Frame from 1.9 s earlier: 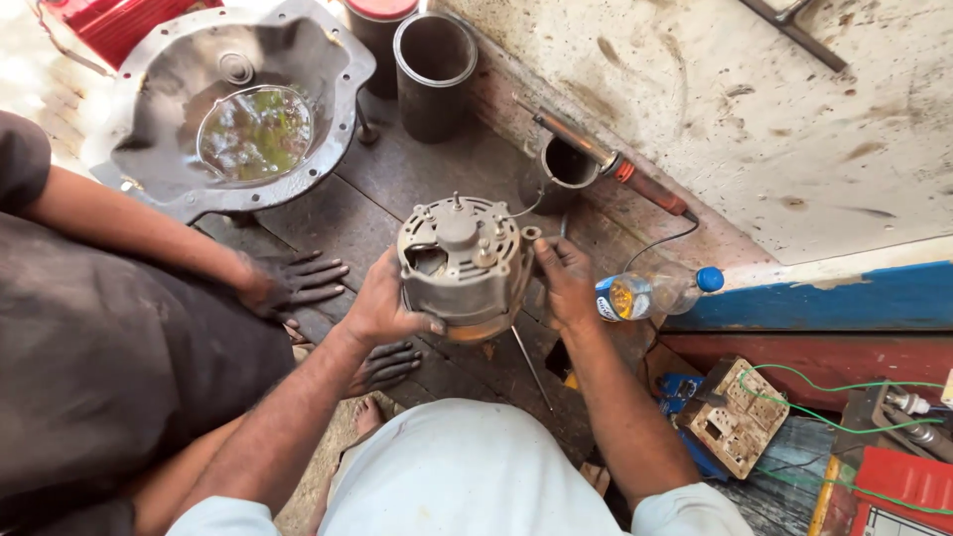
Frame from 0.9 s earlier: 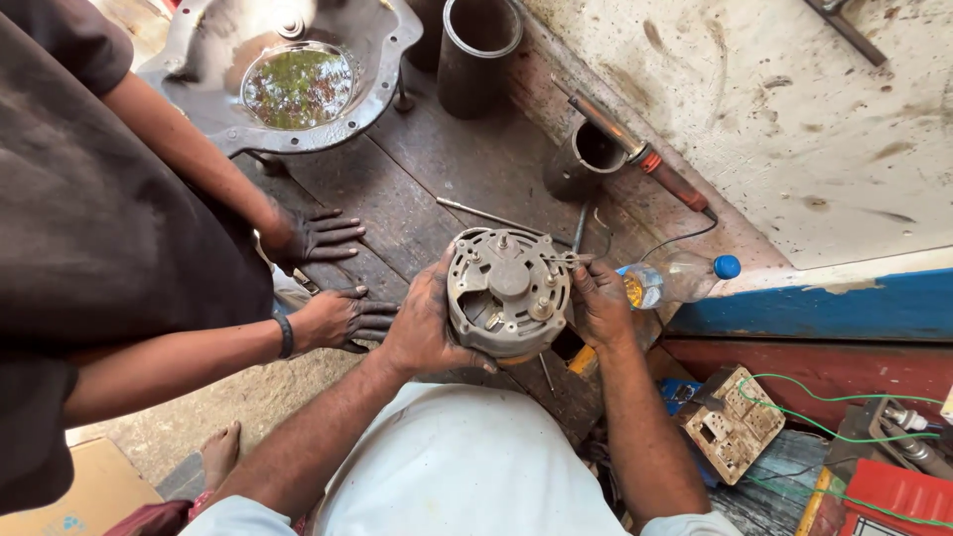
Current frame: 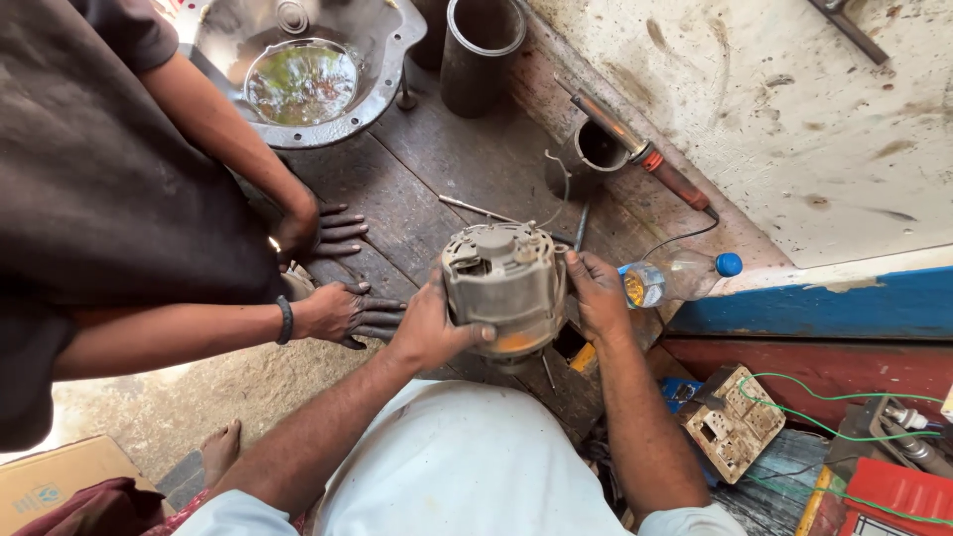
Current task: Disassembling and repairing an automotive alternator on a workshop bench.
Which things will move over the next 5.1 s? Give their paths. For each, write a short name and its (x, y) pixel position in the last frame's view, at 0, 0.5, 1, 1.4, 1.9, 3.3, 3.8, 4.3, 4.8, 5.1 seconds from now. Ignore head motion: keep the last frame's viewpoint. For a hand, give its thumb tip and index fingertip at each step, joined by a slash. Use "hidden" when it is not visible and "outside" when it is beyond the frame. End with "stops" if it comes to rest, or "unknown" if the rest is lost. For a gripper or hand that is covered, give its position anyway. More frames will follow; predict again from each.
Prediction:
grey metal alternator: (503, 290) (494, 282) (502, 261) (472, 228) (484, 223) (487, 234) (501, 230) (516, 218) stops
red-handled screwdriver: (548, 369) (548, 369) (548, 369) (548, 369) (548, 369) (548, 369) (544, 328) (583, 288) (654, 316) (613, 328)
left hand: (497, 335)/(456, 248) (456, 262)/(470, 291) (435, 220)/(480, 268) (406, 201)/(450, 246) (451, 209)/(435, 184) (461, 249)/(445, 202) (479, 259)/(450, 200) (465, 258)/(425, 197) (471, 302)/(459, 273) (489, 334)/(483, 302)
right hand: (572, 255)/(557, 264) (558, 255)/(546, 270) (561, 228)/(549, 256) (539, 197)/(550, 236) (547, 200)/(547, 230) (499, 272)/(532, 178) (523, 301)/(539, 281) (571, 289)/(585, 276) (727, 326)/(720, 310) (691, 332)/(687, 317)

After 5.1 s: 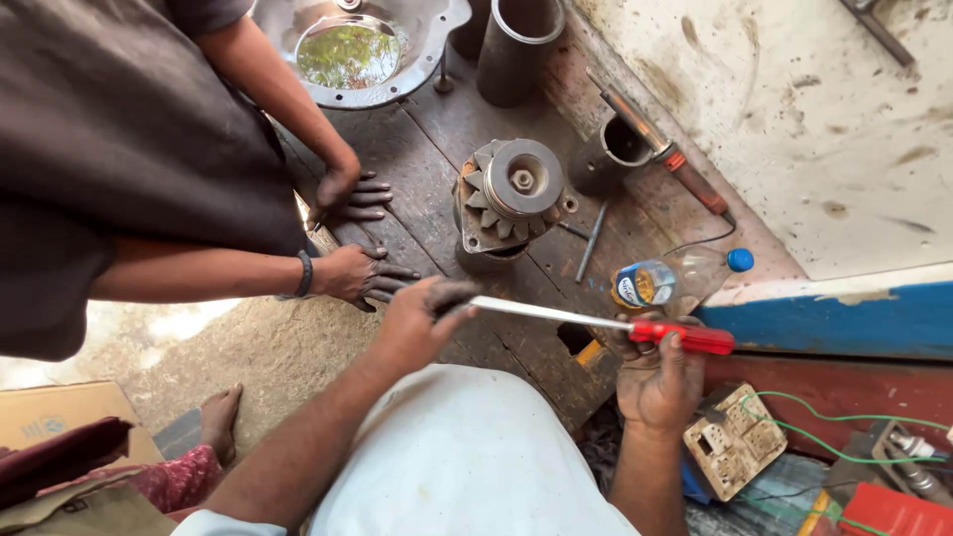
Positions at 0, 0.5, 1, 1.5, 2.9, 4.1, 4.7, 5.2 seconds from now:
grey metal alternator: (511, 198) (484, 197) (488, 194) (490, 189) (485, 186) (485, 182) (484, 185) (385, 152)
red-handled screwdriver: (599, 322) (684, 297) (628, 262) (599, 265) (525, 180) (532, 183) (518, 184) (552, 162)
left hand: (475, 316)/(474, 284) (471, 270)/(442, 182) (486, 267)/(459, 158) (492, 265)/(457, 156) (497, 247)/(432, 170) (495, 252)/(432, 167) (500, 258)/(436, 165) (570, 218)/(591, 175)
right hand: (677, 338)/(675, 323) (760, 314)/(857, 310) (688, 270)/(780, 264) (646, 274)/(730, 262) (627, 120)/(599, 133) (659, 126)/(612, 150) (629, 123)/(599, 162) (595, 70)/(578, 81)

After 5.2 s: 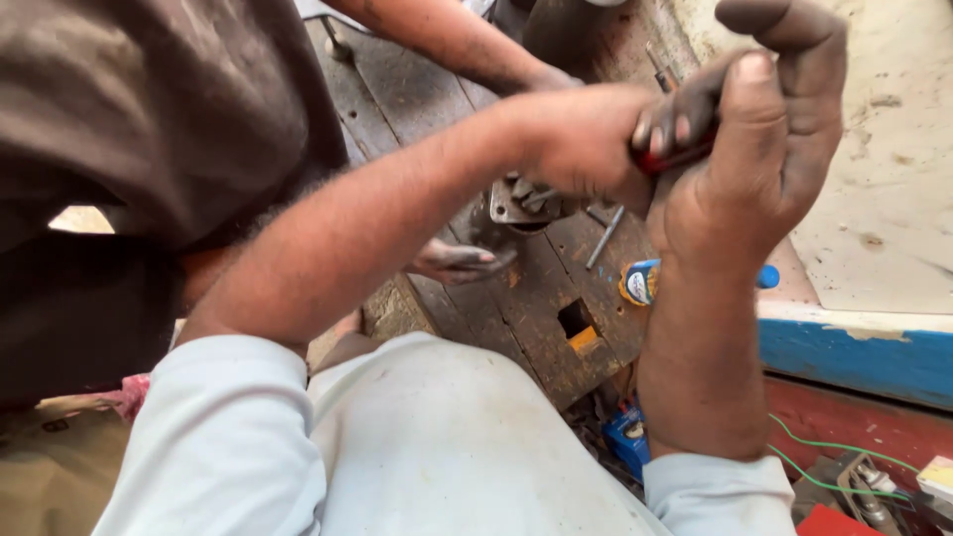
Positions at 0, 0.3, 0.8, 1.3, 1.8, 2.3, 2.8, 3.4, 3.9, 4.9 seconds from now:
red-handled screwdriver: (660, 156) (654, 185) (644, 178) (601, 94) (607, 148) (620, 168) (606, 190) (629, 161) (626, 154) (620, 140)
left hand: (645, 221)/(674, 178) (663, 209)/(675, 182) (665, 184)/(663, 143) (627, 117)/(631, 51) (614, 190)/(626, 159) (628, 203)/(636, 183) (641, 211)/(645, 191) (625, 218)/(641, 186) (673, 249)/(697, 204) (651, 169)/(639, 121)
right hand: (762, 61)/(728, 70) (750, 77)/(711, 66) (739, 65)/(694, 71) outside/(636, 18) (679, 47)/(643, 58) (689, 77)/(651, 45) (695, 127)/(653, 129) (703, 120)/(661, 110) (814, 144)/(716, 128) (667, 89)/(624, 116)

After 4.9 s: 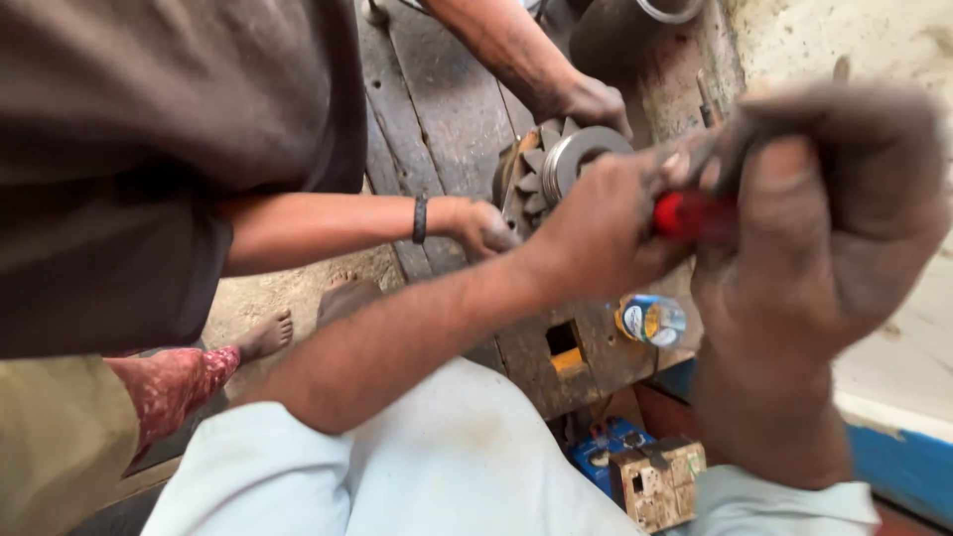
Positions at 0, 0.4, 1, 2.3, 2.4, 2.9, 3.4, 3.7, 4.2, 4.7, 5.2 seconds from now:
grey metal alternator: (554, 168) (554, 168) (554, 168) (593, 223) (595, 224) (595, 224) (592, 221) (594, 222) (596, 223) (608, 230) (608, 230)
red-handled screwdriver: (682, 214) (691, 217) hidden (721, 197) (721, 199) (696, 203) (707, 225) (706, 167) (697, 176) (681, 169) (705, 181)
left hand: (701, 241)/(700, 189) (680, 277)/(725, 240) (686, 269)/(718, 230) (566, 216)/(544, 176) (566, 213)/(544, 177) (562, 210)/(545, 181) (561, 210)/(548, 178) (561, 211)/(548, 179) (560, 213)/(548, 182) (657, 219)/(708, 161) (691, 226)/(702, 195)
right hand: (778, 204)/(704, 203) (849, 147)/(740, 158) (816, 187)/(719, 195) outside/(889, 162) (947, 179)/(883, 163) (848, 212)/(787, 194) (879, 261)/(827, 236) (857, 169)/(777, 173) (918, 123)/(806, 149) (868, 95)/(842, 77) (894, 127)/(833, 112)

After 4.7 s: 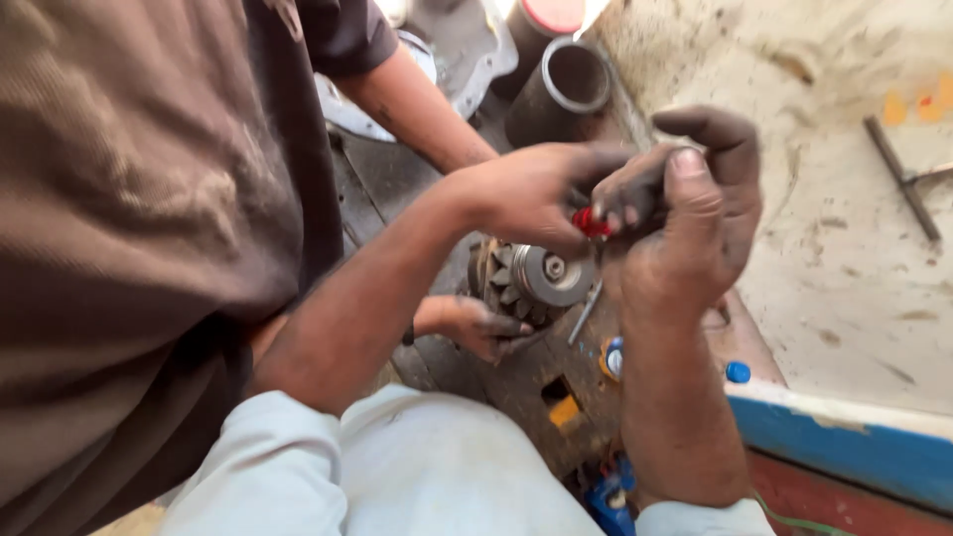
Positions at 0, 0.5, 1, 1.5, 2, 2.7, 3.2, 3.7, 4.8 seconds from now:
grey metal alternator: (533, 277) (533, 277) (533, 277) (533, 277) (533, 277) (601, 286) (598, 290) (603, 290) (616, 294)
red-handled screwdriver: (590, 222) (613, 227) hidden hidden hidden (781, 377) (802, 385) (776, 358) (776, 349)
left hand: (585, 262)/(617, 207) (617, 261)/(622, 234) (610, 266)/(616, 252) (598, 273)/(606, 254) (596, 253)/(600, 206) (591, 324)/(581, 233) (559, 304)/(578, 225) (566, 306)/(575, 221) (566, 310)/(580, 220)
right hand: (696, 159)/(679, 146) (719, 179)/(679, 171) (669, 180)/(631, 165) (650, 202)/(609, 196) (595, 239)/(571, 236) (923, 402)/(899, 380) (924, 408)/(897, 381) (866, 357)/(848, 340) (840, 328)/(826, 296)

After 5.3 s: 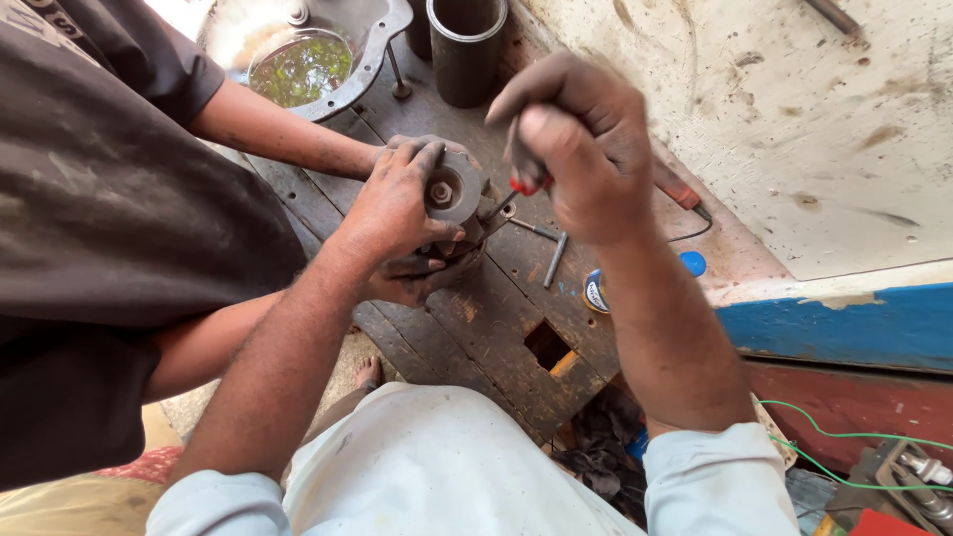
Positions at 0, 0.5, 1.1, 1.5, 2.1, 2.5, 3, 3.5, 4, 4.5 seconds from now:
grey metal alternator: (450, 203) (418, 232) (418, 232) (418, 232) (418, 232) (439, 216) (434, 216) (432, 215) (438, 210) (435, 188)
red-handled screwdriver: (523, 185) hidden hidden hidden (575, 247) (584, 238) (544, 218) (534, 207) (508, 205) (532, 184)
left hand: (454, 237)/(434, 140) (506, 233)/(517, 173) (535, 249)/(568, 204) (557, 293)/(591, 243) (570, 305)/(629, 215) (463, 276)/(420, 183) (456, 252)/(418, 166) (459, 247)/(411, 165) (460, 247)/(413, 161) (507, 223)/(511, 202)
right hand: (536, 112)/(510, 123) (490, 146)/(472, 179) (539, 127)/(500, 141) (566, 200)/(547, 206) (650, 250)/(610, 229) (726, 217)/(669, 185) (655, 167)/(609, 159) (628, 152)/(585, 149) (558, 160)/(514, 171) (562, 94)/(533, 129)

